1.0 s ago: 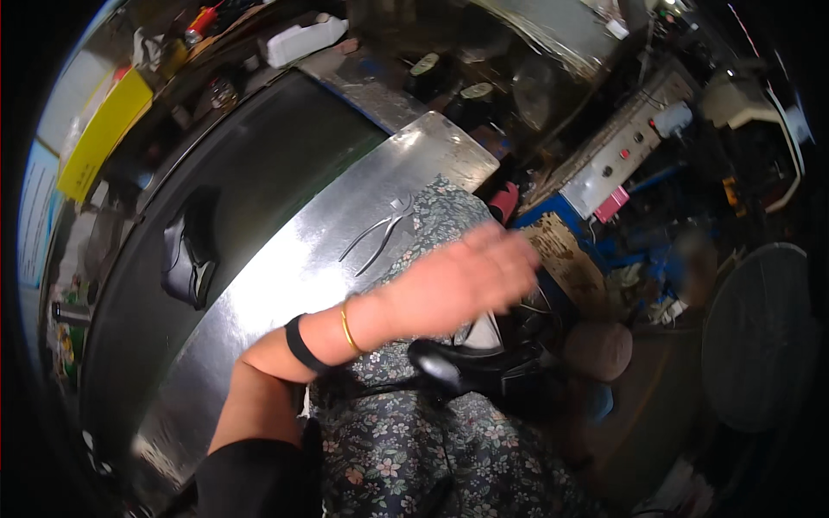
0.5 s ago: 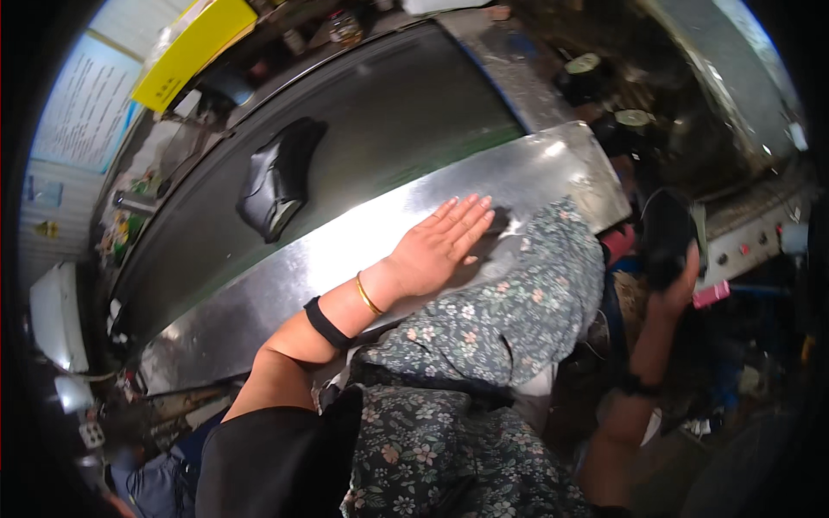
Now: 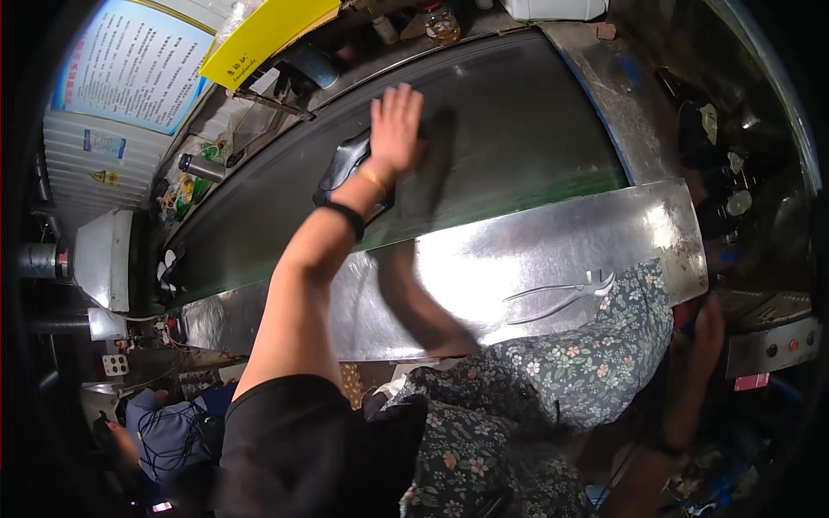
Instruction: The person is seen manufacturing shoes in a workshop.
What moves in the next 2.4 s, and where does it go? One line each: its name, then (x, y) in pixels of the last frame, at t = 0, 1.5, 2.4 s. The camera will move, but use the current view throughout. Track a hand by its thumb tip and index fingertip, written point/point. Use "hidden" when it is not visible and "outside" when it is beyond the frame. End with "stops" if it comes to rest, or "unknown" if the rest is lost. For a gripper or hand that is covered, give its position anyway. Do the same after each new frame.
black leather shoe with white insole: (352, 166) (542, 494) (565, 472)
left hand: (424, 149)/(418, 101) (590, 466)/(656, 392) (571, 470)/(639, 451)
right hand: (701, 313)/(711, 294) (596, 454)/(638, 431) (522, 507)/(589, 502)

